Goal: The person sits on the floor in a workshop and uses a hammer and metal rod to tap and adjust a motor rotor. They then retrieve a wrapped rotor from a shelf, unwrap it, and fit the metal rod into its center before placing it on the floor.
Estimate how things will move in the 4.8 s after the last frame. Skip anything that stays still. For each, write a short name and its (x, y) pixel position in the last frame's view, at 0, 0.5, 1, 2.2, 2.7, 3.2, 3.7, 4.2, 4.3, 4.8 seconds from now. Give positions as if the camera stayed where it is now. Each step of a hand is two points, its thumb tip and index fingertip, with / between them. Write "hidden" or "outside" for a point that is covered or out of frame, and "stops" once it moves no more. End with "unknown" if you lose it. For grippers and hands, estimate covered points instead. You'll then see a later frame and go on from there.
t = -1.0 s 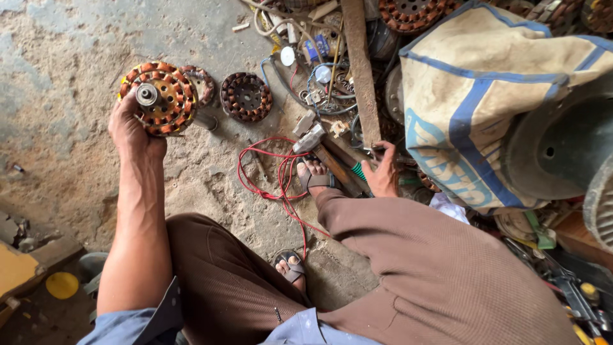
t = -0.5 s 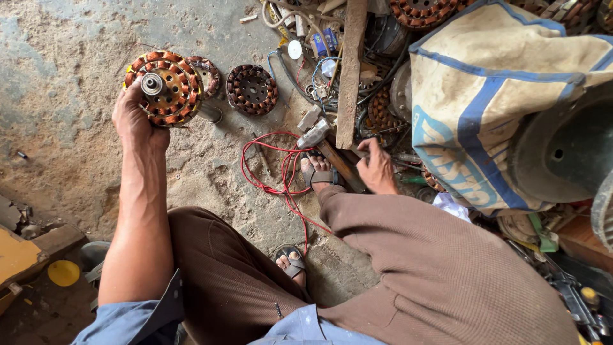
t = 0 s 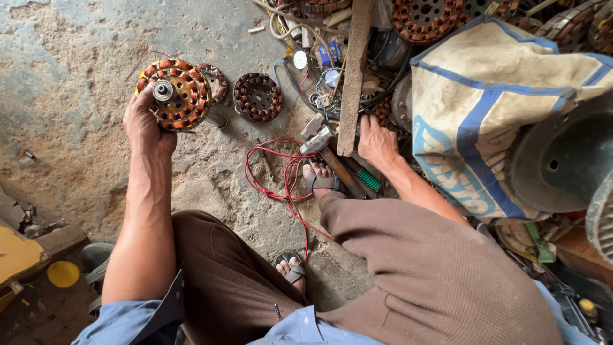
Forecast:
copper-wound motor rotor with shaft and yellow trim: (174, 95) (179, 94) (180, 92) (183, 91) (184, 92) (184, 93) (190, 91) (192, 87) (191, 93) (196, 102)
short metal cylinder with bearing-like end: hidden hidden hidden hidden hidden hidden outside (223, 75) (192, 82) (184, 93)
left hand: (150, 85)/(152, 77) (154, 85)/(154, 74) (160, 83)/(156, 76) (162, 82)/(159, 77) (164, 83)/(160, 77) (164, 84)/(160, 78) (164, 80)/(167, 70) (173, 83)/(170, 76) (173, 84)/(171, 77) (164, 84)/(168, 79)
right hand: (368, 136)/(369, 119) (348, 134)/(368, 111) (355, 153)/(359, 130) outside unknown

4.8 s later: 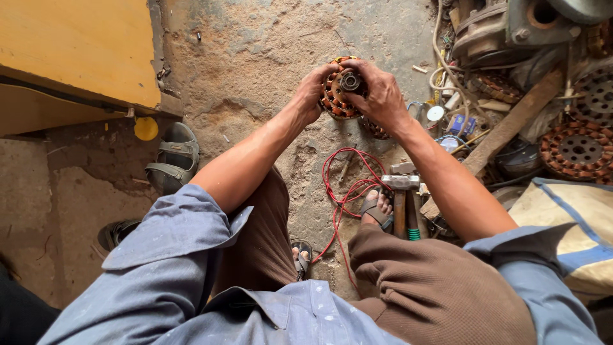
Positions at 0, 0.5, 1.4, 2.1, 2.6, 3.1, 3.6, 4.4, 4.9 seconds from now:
copper-wound motor rotor with shaft and yellow trim: (341, 91) (344, 88) (346, 88) (350, 91) (349, 88) (352, 85) (347, 82) (351, 84) (353, 85)
wooden-handled hammer: (399, 200) (399, 200) (406, 200) (371, 103) (372, 97) (388, 86) (378, 101) (382, 97) (438, 61)
left hand: (335, 65)/(334, 63) (357, 88)/(340, 34) (359, 90)/(324, 45) (358, 90)/(321, 39) (361, 92)/(323, 37) (359, 91)/(326, 38) (359, 92)/(323, 38) (361, 94)/(331, 40) (360, 91)/(329, 37)
right hand: (341, 92)/(343, 63) (358, 81)/(360, 45) (397, 214)/(411, 204) (369, 121)/(378, 108) (371, 115)/(385, 112) (389, 107)/(400, 101) (381, 117)/(392, 113) (384, 117)/(398, 114) (433, 92)/(442, 88)

